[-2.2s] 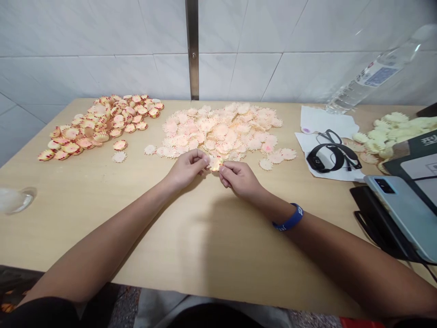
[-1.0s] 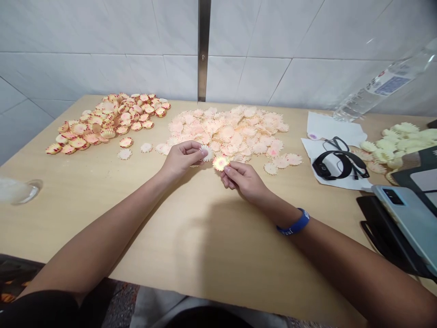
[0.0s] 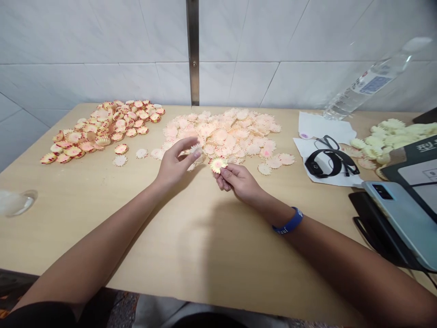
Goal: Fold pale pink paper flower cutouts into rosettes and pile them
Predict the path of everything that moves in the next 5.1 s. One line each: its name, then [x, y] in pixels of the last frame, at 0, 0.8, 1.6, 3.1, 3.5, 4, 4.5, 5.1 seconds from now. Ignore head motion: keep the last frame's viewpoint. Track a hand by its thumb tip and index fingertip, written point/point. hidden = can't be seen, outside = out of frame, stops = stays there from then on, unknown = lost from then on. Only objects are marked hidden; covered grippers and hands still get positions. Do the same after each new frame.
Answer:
left hand: [203, 152]/[199, 146] [215, 164]/[209, 173] [212, 168]/[213, 168] [221, 174]/[222, 172] [218, 169]/[217, 173] stops
right hand: [217, 168]/[216, 178] [215, 169]/[217, 181] [218, 173]/[217, 186] [223, 170]/[221, 183] [214, 173]/[222, 188] stops

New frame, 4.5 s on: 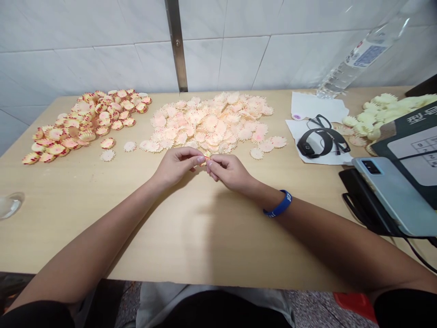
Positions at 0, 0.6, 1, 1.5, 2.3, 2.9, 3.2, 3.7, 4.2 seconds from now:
left hand: [210, 158]/[206, 161] [209, 158]/[205, 162] [209, 157]/[204, 164] [206, 151]/[198, 162] [205, 157]/[204, 162] [207, 160]/[202, 165] [207, 165]/[202, 166] [210, 169]/[202, 170] [207, 162]/[196, 166]

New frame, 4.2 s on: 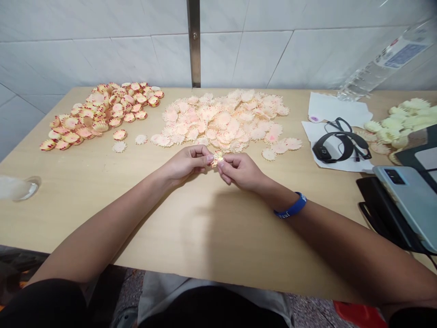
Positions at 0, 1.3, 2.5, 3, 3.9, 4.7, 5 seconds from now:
red-edged stack of paper flower cutouts: [217, 159] [216, 150] [217, 155] stops
pale pink paper flower cutout: hidden hidden hidden hidden hidden [206, 148] [173, 122]
left hand: [220, 159]/[208, 162] [200, 135]/[198, 131] [216, 153]/[212, 159] [215, 153]/[211, 159] [211, 148]/[209, 151] [209, 148]/[204, 153] [177, 123]/[175, 126]
right hand: [214, 161]/[225, 176] [220, 153]/[221, 168] [217, 156]/[217, 171] [214, 157]/[221, 173] [214, 157]/[224, 173] [214, 161]/[225, 173] [216, 158]/[227, 172]

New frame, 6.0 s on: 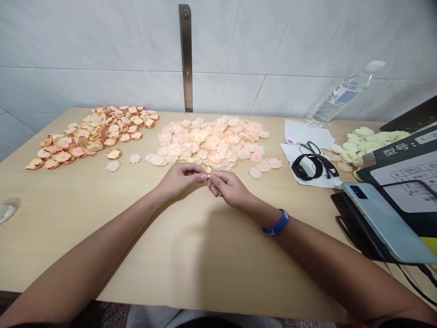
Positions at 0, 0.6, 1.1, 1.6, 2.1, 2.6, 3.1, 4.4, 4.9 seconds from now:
left hand: [211, 177]/[207, 177] [211, 177]/[206, 181] [209, 179]/[205, 181] [209, 179]/[202, 178] [207, 175]/[199, 175] [213, 176]/[206, 179] [209, 173]/[202, 179] [208, 174]/[199, 179] [205, 168]/[199, 170]

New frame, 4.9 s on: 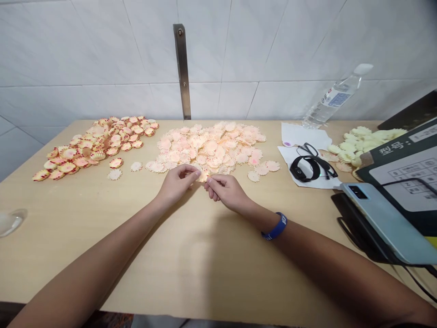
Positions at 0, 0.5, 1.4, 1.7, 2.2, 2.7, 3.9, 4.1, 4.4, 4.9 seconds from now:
red-edged stack of paper flower cutouts: [203, 177] [202, 178] [209, 173] [206, 174] [208, 178] [208, 181] [210, 191] [209, 191] [205, 190] [209, 191]
left hand: [204, 173]/[199, 176] [195, 172]/[190, 178] [191, 163]/[189, 165] [192, 166]/[196, 167] [203, 179]/[209, 180] [206, 183]/[208, 185] [209, 184]/[209, 187] [208, 183]/[208, 187] [199, 185]/[203, 188] [209, 184]/[203, 189]
right hand: [206, 179]/[207, 191] [206, 183]/[209, 194] [208, 174]/[215, 187] [208, 175]/[212, 188] [208, 178]/[209, 190] [209, 178]/[210, 194] [211, 183]/[220, 191] [208, 182]/[220, 192] [198, 195]/[214, 197] [209, 189]/[213, 198]

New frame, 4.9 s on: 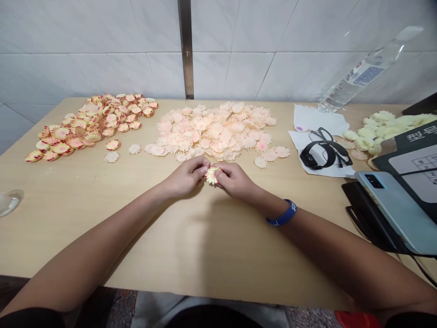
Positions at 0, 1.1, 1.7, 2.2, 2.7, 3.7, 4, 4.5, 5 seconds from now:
red-edged stack of paper flower cutouts: [212, 176] [208, 173] [211, 177] [214, 171] [214, 167] [209, 169] [209, 173] [209, 172] [209, 169]
left hand: [212, 169]/[205, 174] [200, 165]/[202, 171] [209, 170]/[205, 175] [197, 156]/[189, 169] [200, 157]/[204, 158] [203, 164]/[204, 170] [205, 167]/[202, 172] [205, 165]/[203, 170] [202, 169]/[205, 173]
right hand: [212, 174]/[216, 184] [207, 171]/[212, 184] [206, 173]/[212, 185] [210, 169]/[208, 176] [210, 164]/[214, 176] [207, 168]/[209, 181] [206, 169]/[210, 182] [208, 168]/[213, 181] [207, 166]/[209, 179]

